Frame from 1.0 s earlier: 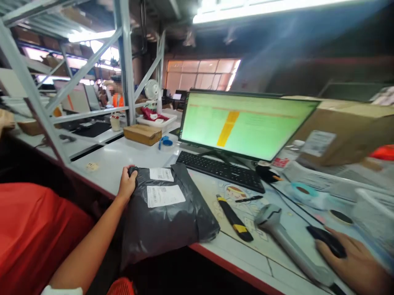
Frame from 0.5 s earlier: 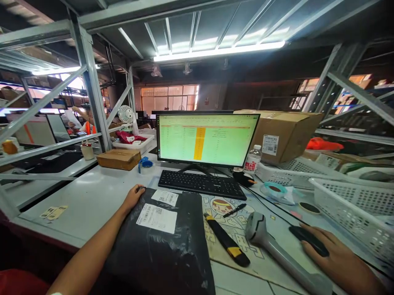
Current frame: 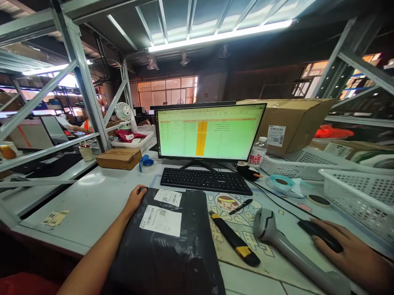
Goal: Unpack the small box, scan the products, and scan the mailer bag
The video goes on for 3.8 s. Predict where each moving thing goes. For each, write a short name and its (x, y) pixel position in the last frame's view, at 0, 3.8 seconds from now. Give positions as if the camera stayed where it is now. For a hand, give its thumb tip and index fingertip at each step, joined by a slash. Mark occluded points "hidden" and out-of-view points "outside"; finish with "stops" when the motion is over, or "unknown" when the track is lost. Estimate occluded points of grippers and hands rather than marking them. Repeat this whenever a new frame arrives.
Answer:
left hand: (147, 189)/(147, 189) (144, 180)/(144, 183)

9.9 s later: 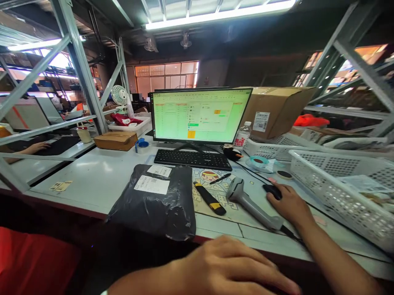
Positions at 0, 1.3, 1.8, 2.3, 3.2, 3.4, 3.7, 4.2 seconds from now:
left hand: outside (140, 163)/(140, 166) stops

